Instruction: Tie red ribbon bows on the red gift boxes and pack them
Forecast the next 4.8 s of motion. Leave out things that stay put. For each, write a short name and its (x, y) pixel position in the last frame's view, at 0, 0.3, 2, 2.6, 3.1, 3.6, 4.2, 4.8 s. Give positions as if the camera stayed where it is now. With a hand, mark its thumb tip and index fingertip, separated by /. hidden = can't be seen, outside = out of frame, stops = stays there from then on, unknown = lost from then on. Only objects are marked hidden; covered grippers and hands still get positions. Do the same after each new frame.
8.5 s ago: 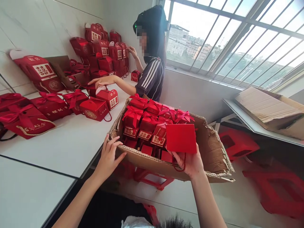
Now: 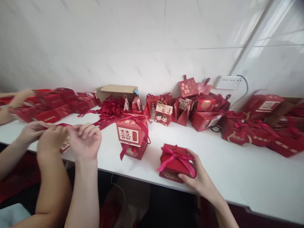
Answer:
red gift box with ribbon bow: (175, 163) (181, 163) (139, 178) (139, 178) (170, 174) (186, 168) (186, 172) (184, 181)
left hand: (68, 122)/(85, 135) (155, 160)/(152, 166) (122, 155)/(66, 137) (133, 164)/(130, 136) (160, 152)/(157, 152) (171, 152)/(166, 159) (169, 154)/(165, 164) (170, 156)/(164, 162)

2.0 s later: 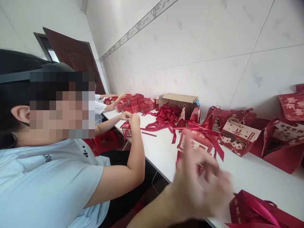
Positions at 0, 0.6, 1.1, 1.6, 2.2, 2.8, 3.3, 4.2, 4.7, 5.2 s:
red gift box with ribbon bow: (259, 214) (259, 214) outside outside outside outside outside outside outside outside
left hand: (209, 163)/(170, 126) (213, 179)/(211, 146) (236, 184)/(227, 181) (260, 195)/(245, 199) (256, 197)/(243, 205) (257, 200)/(241, 201) (251, 199)/(242, 200) (257, 197)/(238, 201) (261, 200)/(241, 203) (260, 200)/(243, 205)

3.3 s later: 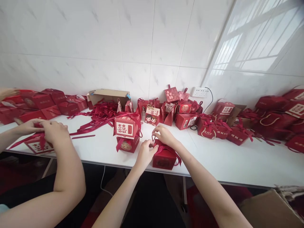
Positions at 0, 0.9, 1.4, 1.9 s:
red gift box with ribbon bow: (164, 156) (167, 144) (169, 143) (170, 145)
right hand: (154, 132)/(153, 133) (173, 142)/(179, 152) unknown

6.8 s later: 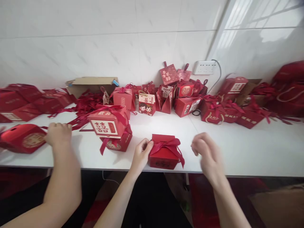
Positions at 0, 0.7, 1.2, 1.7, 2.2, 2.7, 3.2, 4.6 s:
left hand: (154, 141)/(149, 150) (152, 138)/(147, 147) (150, 137)/(148, 139) (165, 144)/(163, 143) (166, 144)/(165, 146) (167, 144)/(166, 147) (167, 144)/(166, 146) (155, 140)/(150, 149)

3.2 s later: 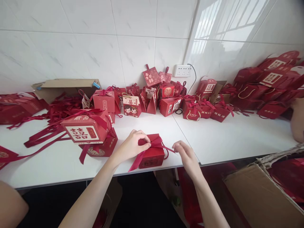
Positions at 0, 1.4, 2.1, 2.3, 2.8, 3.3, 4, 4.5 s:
red gift box with ribbon bow: (151, 151) (151, 151) (151, 151) (151, 151) (150, 151) (154, 149) (203, 148) (242, 159)
left hand: (151, 143)/(150, 146) (139, 141)/(135, 151) (138, 142)/(136, 151) (137, 141)/(137, 148) (151, 154)/(152, 156) (148, 158)/(148, 160) (163, 144)/(164, 142) (166, 159)/(178, 147)
right hand: (173, 143)/(174, 152) (160, 138)/(165, 145) (165, 138)/(165, 145) (159, 154)/(163, 133) (159, 168)/(163, 131) (155, 163)/(163, 130) (199, 162)/(225, 143) (275, 164)/(242, 156)

